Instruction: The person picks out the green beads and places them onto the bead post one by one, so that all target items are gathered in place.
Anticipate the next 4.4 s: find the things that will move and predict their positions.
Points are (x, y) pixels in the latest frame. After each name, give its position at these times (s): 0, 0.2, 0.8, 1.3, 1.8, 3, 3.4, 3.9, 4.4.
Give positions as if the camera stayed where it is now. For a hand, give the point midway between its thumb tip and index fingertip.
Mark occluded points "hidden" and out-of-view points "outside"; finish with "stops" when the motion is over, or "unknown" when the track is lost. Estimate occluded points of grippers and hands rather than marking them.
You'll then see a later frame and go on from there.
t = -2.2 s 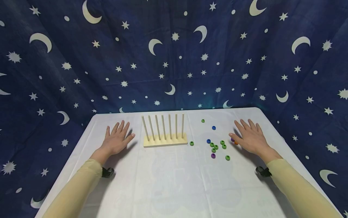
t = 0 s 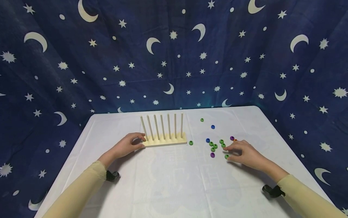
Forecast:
green bead: (227, 156) (227, 156) (227, 156) (227, 156) (227, 156) (226, 156) (226, 148) (213, 127) (196, 115)
right hand: (227, 156) (227, 157) (228, 157) (229, 158) (229, 157) (229, 157) (228, 149) (215, 128) (197, 116)

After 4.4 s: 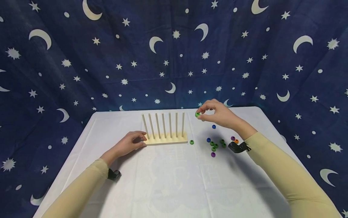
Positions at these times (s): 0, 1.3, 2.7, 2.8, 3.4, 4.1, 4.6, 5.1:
green bead: (197, 114) (158, 110) (142, 112) (142, 112) (146, 133) (148, 138) stops
right hand: (199, 116) (159, 110) (142, 113) (142, 113) (144, 113) (173, 102) (199, 109) (206, 115)

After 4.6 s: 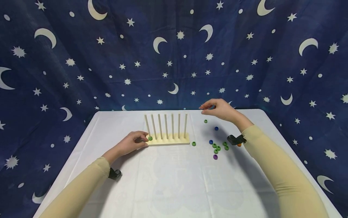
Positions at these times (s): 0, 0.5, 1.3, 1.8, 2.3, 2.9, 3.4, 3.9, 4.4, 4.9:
right hand: (202, 111) (209, 117) (209, 119) (207, 120) stops

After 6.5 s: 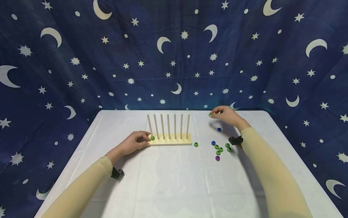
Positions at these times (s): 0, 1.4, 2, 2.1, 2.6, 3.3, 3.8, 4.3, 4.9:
green bead: (210, 115) (164, 106) (151, 111) (150, 111) (147, 111) (147, 113) (147, 114) (152, 136) (152, 136)
right hand: (212, 115) (166, 107) (152, 112) (151, 112) (148, 113) (148, 114) (148, 115) (150, 112) (174, 99)

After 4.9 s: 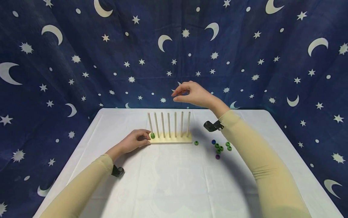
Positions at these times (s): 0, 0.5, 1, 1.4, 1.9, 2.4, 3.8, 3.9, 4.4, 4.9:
right hand: (174, 98) (197, 101) (203, 118) (202, 130) (200, 139) (199, 142) stops

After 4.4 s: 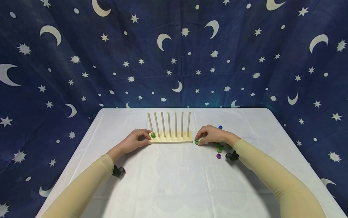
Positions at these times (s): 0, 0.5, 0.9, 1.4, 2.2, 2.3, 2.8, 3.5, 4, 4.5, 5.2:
green bead: (197, 142) (197, 142) (197, 142) (197, 142) (197, 140) (198, 137) (200, 129) (204, 115) (198, 106) (189, 105) (173, 105)
right hand: (198, 143) (199, 143) (198, 143) (198, 143) (198, 141) (199, 139) (201, 130) (205, 115) (199, 107) (191, 105) (174, 106)

